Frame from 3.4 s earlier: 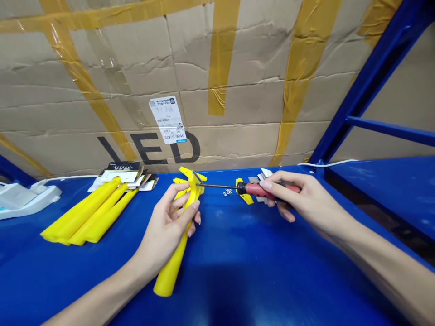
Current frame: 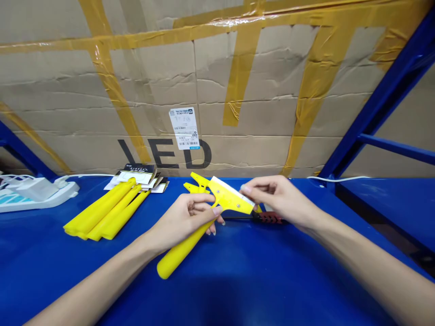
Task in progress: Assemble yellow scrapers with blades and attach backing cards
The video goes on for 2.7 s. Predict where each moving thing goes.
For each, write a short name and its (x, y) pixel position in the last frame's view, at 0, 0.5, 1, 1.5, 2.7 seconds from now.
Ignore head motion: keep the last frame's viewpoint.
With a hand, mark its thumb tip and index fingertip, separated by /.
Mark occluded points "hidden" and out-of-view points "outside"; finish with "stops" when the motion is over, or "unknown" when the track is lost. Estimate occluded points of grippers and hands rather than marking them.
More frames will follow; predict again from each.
yellow scraper with blade: (203, 226) (222, 215) (239, 207) (200, 181) (221, 199)
black and white backing card: hidden (285, 189) (283, 165) (261, 183) (251, 222)
left hand: (225, 207)/(222, 208) (232, 183)/(228, 189) (229, 186)/(229, 181) (190, 178)/(189, 171) (204, 179)/(202, 167)
right hand: (241, 187)/(242, 196) (282, 200)/(280, 182) (291, 175)/(289, 173) (265, 181)/(272, 200) (252, 225)/(239, 190)

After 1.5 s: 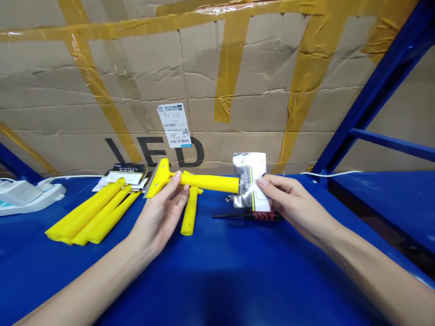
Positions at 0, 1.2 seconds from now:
yellow scraper with blade: (190, 180) (212, 198)
black and white backing card: (251, 181) (240, 222)
left hand: (180, 177)/(178, 169) (193, 178)/(192, 166)
right hand: (256, 179)/(263, 198) (242, 225)/(230, 188)

